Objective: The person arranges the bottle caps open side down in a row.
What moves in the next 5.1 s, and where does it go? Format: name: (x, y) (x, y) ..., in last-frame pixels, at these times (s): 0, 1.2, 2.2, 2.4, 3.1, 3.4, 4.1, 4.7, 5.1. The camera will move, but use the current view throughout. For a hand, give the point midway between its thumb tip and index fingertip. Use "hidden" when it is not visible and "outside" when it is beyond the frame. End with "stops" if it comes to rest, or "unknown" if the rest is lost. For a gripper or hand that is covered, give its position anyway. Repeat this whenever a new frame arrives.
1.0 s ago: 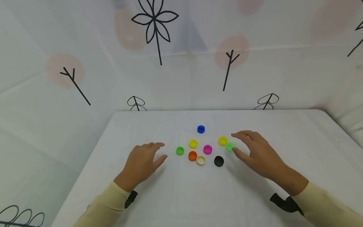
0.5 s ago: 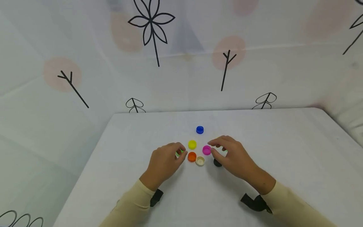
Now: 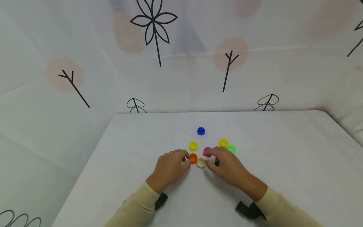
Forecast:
white bottle cap: (201, 163) (201, 163) (199, 171) stops
left hand: (196, 162) (199, 168) (201, 173) (201, 174) (202, 178) stops
right hand: (209, 161) (209, 167) (206, 175) stops

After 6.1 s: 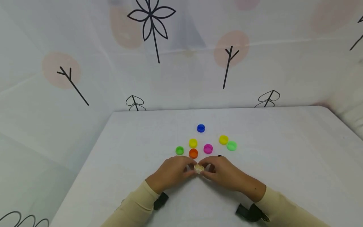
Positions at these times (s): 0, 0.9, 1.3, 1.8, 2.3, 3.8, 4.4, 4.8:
white bottle cap: (199, 168) (196, 163) (196, 161) (197, 163) (197, 163) (181, 167) (169, 171) (167, 173)
left hand: (202, 171) (201, 167) (200, 168) (199, 167) (200, 167) (186, 171) (172, 174) (169, 175)
right hand: (204, 171) (203, 164) (203, 164) (202, 164) (202, 165) (188, 171) (176, 174) (174, 176)

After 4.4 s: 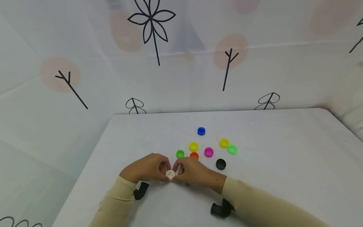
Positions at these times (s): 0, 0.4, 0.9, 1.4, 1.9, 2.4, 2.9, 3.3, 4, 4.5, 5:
left hand: (173, 178) (170, 179) (169, 179) (170, 179) (177, 156) (182, 156) (182, 159) (183, 159) (183, 157) (185, 153) (183, 150)
right hand: (178, 178) (175, 179) (174, 179) (176, 178) (184, 157) (186, 157) (186, 158) (185, 160) (185, 156) (185, 152) (185, 149)

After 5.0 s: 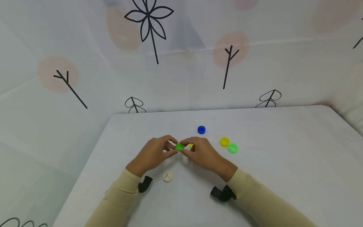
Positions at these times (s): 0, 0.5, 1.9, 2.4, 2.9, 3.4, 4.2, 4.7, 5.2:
green bottle cap: (179, 147) (178, 144) (178, 143) (177, 151) (176, 164) (177, 171) (177, 175) stops
left hand: (183, 150) (181, 147) (182, 145) (180, 155) (179, 169) (178, 175) stops
right hand: (184, 149) (185, 144) (184, 145) (182, 155) (182, 168) (183, 174) (183, 178) (183, 179) (187, 175)

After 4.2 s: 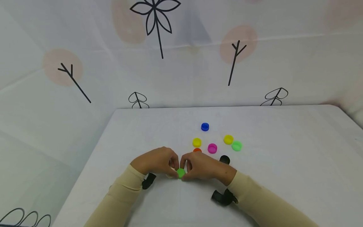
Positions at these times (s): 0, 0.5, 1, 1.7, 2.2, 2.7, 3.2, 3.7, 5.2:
orange bottle cap: (197, 152) (197, 152) (197, 152) (197, 152) (196, 153) (196, 157) (196, 156) (194, 148) (194, 144)
left hand: (181, 176) (181, 176) (183, 174) (197, 154) (198, 155) (197, 158) (198, 157) (197, 151) (198, 146)
right hand: (187, 176) (187, 176) (190, 173) (205, 153) (205, 155) (204, 160) (203, 159) (201, 153) (201, 147)

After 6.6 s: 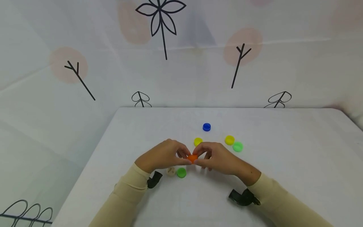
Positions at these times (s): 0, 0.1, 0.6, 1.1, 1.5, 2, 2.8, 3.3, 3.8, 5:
orange bottle cap: (192, 158) (192, 160) (192, 167) (192, 171) stops
left hand: (196, 162) (197, 164) (195, 171) (194, 175) (193, 176) (194, 176) (194, 176) (194, 176) (196, 159) (202, 149)
right hand: (199, 161) (199, 162) (199, 171) (199, 175) (199, 175) (198, 176) (199, 176) (199, 175) (206, 151) (205, 151)

